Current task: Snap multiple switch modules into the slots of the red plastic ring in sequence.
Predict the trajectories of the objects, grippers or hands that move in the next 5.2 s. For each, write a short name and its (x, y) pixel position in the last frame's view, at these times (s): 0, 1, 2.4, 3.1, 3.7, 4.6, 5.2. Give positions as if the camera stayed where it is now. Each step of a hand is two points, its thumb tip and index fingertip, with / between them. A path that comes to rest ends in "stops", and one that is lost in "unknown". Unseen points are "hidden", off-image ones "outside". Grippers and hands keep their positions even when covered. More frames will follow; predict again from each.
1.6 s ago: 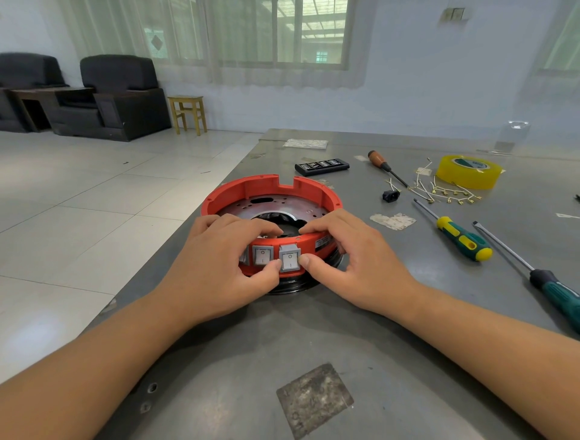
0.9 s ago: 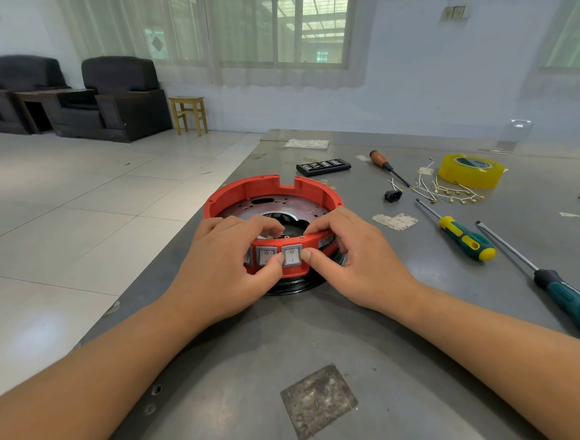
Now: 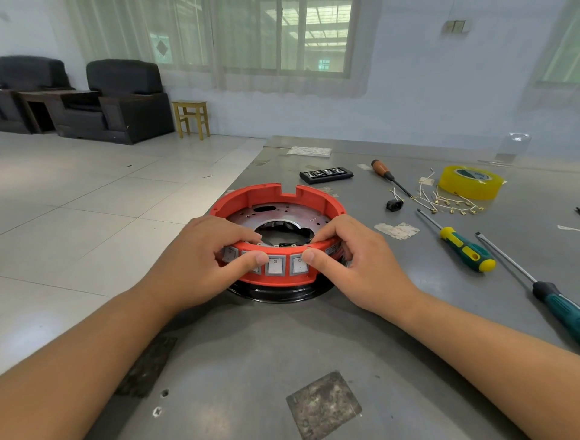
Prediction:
red plastic ring housing with black base: (280, 236) (287, 252) (268, 220) (278, 228) (290, 231) stops
grey rocker switch module: (299, 264) (225, 268) (235, 191) (253, 194) (265, 195) stops
small black power socket: (394, 205) (394, 205) hidden (359, 261) (326, 263) (301, 238) (300, 241)
left hand: (264, 252)/(265, 236) (239, 220)/(250, 239) (291, 242)/(290, 237) (281, 249)/(283, 245) (317, 266)/(320, 245) (293, 261)/(294, 229) (294, 260)/(294, 229)
right hand: (308, 251)/(316, 246) (359, 262)/(352, 225) (378, 206)/(381, 203) (359, 265)/(361, 253) (338, 268)/(335, 254) (314, 238)/(310, 227) (312, 243)/(310, 231)

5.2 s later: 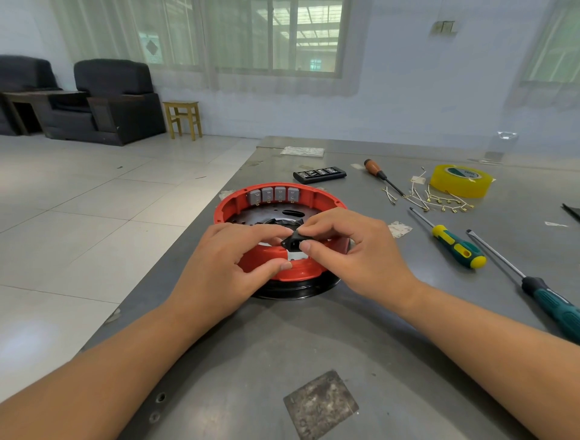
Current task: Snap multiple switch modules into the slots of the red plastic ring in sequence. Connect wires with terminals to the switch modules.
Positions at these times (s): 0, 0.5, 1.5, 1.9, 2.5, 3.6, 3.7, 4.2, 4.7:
red plastic ring housing with black base: (281, 233) (282, 233) (284, 236) (283, 236) (282, 236) (296, 212) (295, 213) (298, 218) (301, 212)
grey rocker switch module: (255, 196) (255, 197) (257, 199) (257, 199) (256, 198) (286, 172) (289, 172) (291, 177) (293, 167)
small black power socket: (295, 242) (294, 247) (298, 249) (298, 251) (298, 255) (288, 237) (288, 236) (291, 241) (294, 238)
yellow and green screwdriver: (453, 242) (453, 242) (453, 242) (453, 242) (453, 242) (445, 230) (447, 231) (471, 253) (481, 268)
left hand: (289, 261)/(289, 230) (290, 261)/(292, 233) (292, 283)/(288, 237) (293, 281)/(287, 239) (291, 279)/(287, 243) (285, 246)/(284, 234) (282, 225)/(281, 229) (278, 233)/(285, 236) (273, 213)/(264, 209)
right hand: (307, 243)/(304, 231) (307, 246)/(305, 235) (310, 277)/(306, 236) (309, 277)/(305, 237) (308, 276)/(303, 240) (439, 237)/(440, 224) (448, 243)/(440, 232) (461, 253)/(458, 246) (353, 210)/(346, 244)

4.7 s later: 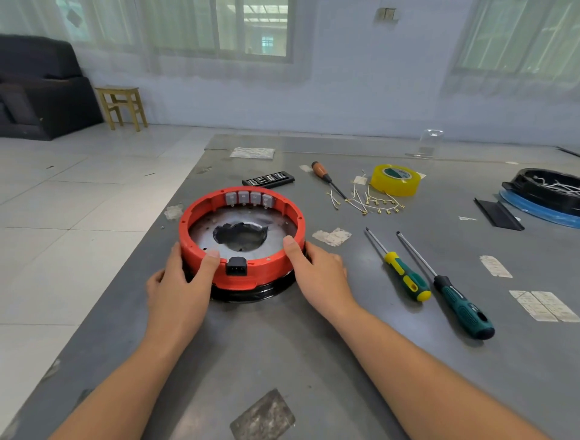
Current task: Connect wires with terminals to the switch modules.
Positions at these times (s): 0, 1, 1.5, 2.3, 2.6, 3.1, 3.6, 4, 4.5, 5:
red plastic ring housing with black base: (242, 240) (237, 183) (243, 184) (240, 185) (227, 188) (232, 194) (242, 194) (246, 195) (251, 195) (257, 195)
grey rocker switch module: (231, 198) (221, 135) (232, 135) (229, 135) (216, 137) (222, 141) (235, 142) (242, 142) (251, 142) (261, 143)
small black power socket: (237, 266) (245, 236) (248, 237) (246, 236) (240, 240) (241, 251) (247, 253) (250, 255) (252, 256) (255, 260)
long white wire with terminals: (333, 198) (333, 198) (330, 195) (322, 191) (310, 197) (305, 197) (287, 192) (274, 199) (272, 201) (264, 207)
left hand: (212, 249)/(207, 238) (225, 225)/(218, 223) (230, 226)/(215, 220) (229, 228)/(210, 221) (222, 231)/(198, 229) (222, 240)/(199, 236) (227, 242)/(204, 236) (230, 244)/(205, 234) (238, 243)/(207, 233) (237, 248)/(210, 232)
right hand: (289, 236)/(288, 263) (325, 211)/(325, 207) (332, 211)/(330, 212) (332, 201)/(333, 201) (324, 217)/(319, 214) (292, 217)/(289, 218) (273, 217)/(273, 217) (266, 222)/(266, 222) (259, 227)/(260, 227) (258, 234)/(259, 230)

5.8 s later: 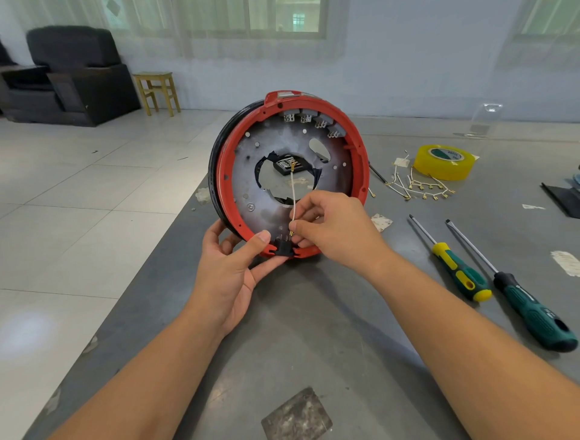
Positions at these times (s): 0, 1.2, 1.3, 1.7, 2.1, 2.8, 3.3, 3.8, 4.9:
red plastic ring housing with black base: (289, 175) (287, 176) (287, 176) (274, 173) (262, 167) (265, 166) (258, 168) (254, 170) (265, 170)
grey rocker switch module: (289, 115) (285, 116) (286, 116) (268, 113) (252, 109) (255, 110) (247, 110) (244, 112) (267, 112)
small black power socket: (285, 248) (284, 249) (284, 249) (276, 241) (271, 229) (273, 229) (270, 229) (267, 232) (275, 239)
long white wire with terminals: (294, 197) (285, 207) (285, 207) (276, 201) (266, 187) (268, 186) (264, 188) (261, 191) (274, 197)
short white wire with terminals: (372, 192) (372, 192) (372, 192) (372, 192) (372, 192) (359, 186) (351, 194) (354, 196) (317, 194)
left hand: (268, 237)/(242, 217) (266, 238)/(237, 217) (267, 238)/(237, 218) (260, 231)/(232, 217) (255, 220)/(229, 209) (256, 222)/(229, 206) (253, 221)/(227, 211) (249, 224)/(221, 214) (259, 226)/(225, 212)
right hand: (295, 226)/(296, 222) (291, 233)/(292, 228) (291, 232)/(292, 228) (330, 192)/(330, 188) (363, 210)/(361, 204) (377, 197)/(380, 191) (359, 208)/(350, 205) (348, 212)/(339, 207) (307, 211)/(304, 211)

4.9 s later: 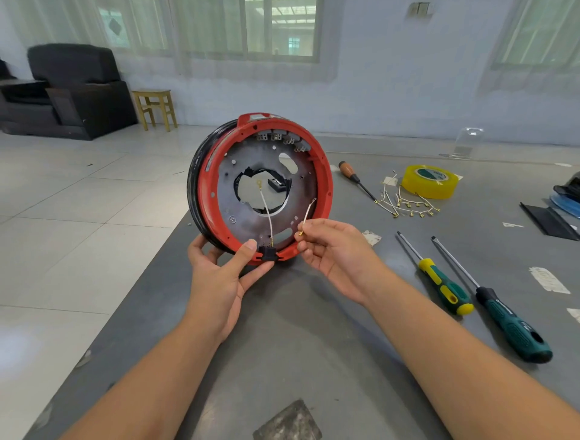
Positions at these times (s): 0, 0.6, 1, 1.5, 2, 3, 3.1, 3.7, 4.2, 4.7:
red plastic ring housing with black base: (260, 189) (271, 191) (277, 192) (277, 191) (276, 192) (281, 192) (279, 193) (275, 194) (282, 194) (282, 195)
grey rocker switch module: (263, 136) (277, 138) (284, 139) (283, 139) (281, 139) (286, 139) (281, 139) (275, 139) (287, 140) (286, 140)
small black power socket: (268, 254) (276, 258) (282, 261) (282, 261) (281, 262) (283, 262) (282, 261) (280, 261) (284, 264) (284, 264)
long white wire with terminals: (268, 214) (277, 216) (282, 215) (280, 215) (280, 215) (298, 216) (304, 221) (298, 222) (308, 228) (311, 223)
short white wire with terminals: (307, 214) (290, 221) (286, 227) (284, 229) (282, 232) (283, 231) (281, 231) (279, 230) (284, 232) (285, 231)
left hand: (254, 242)/(221, 228) (261, 247)/(227, 231) (267, 249)/(232, 230) stops
right hand: (300, 228)/(297, 228) (289, 234)/(286, 240) (286, 234)/(284, 242) (285, 234)/(283, 242) (285, 237)/(283, 246) (294, 228)/(293, 232) (300, 233)/(299, 233) (298, 230)/(301, 223) (301, 202)/(319, 191) (281, 232)/(297, 203)

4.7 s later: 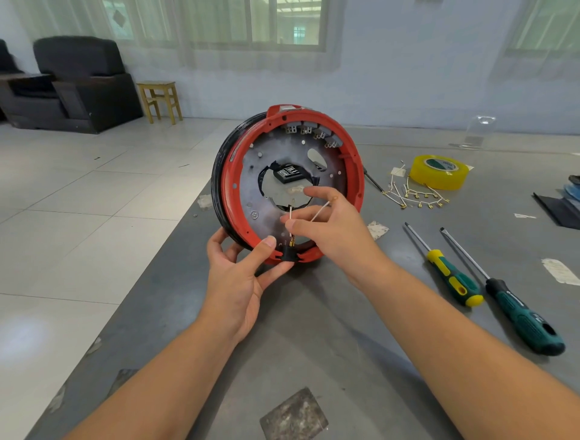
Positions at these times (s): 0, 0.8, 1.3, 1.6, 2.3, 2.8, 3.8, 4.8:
red plastic ring housing with black base: (288, 184) (281, 185) (279, 193) (285, 214) (291, 240) (286, 233) stops
grey rocker switch module: (292, 128) (277, 129) (267, 137) (281, 164) (285, 196) stops
small black power socket: (290, 254) (286, 251) (281, 249) (273, 250) (270, 258) stops
long white wire with terminals: (317, 213) (309, 214) (297, 208) (298, 208) (291, 223) (290, 214) (289, 221) (289, 221)
short white wire with terminals: (291, 220) (294, 224) (285, 220) (283, 218) (279, 231) stops
white multi-terminal wire harness: (420, 202) (420, 202) (420, 202) (420, 202) (420, 202) (420, 202) (415, 207) (410, 249)
left hand: (274, 241)/(240, 223) (267, 237)/(237, 226) (260, 233)/(238, 234) (250, 224)/(218, 227) (257, 234)/(239, 211) (304, 266)/(303, 245) (416, 258)/(409, 249) (373, 226)/(366, 204)
right hand: (287, 222)/(303, 192) (297, 229)/(294, 209) (298, 255)/(305, 245) (294, 263)/(304, 252) (314, 256)/(328, 217) (325, 257)/(344, 210) (441, 201)/(442, 209) (439, 185)/(441, 193)

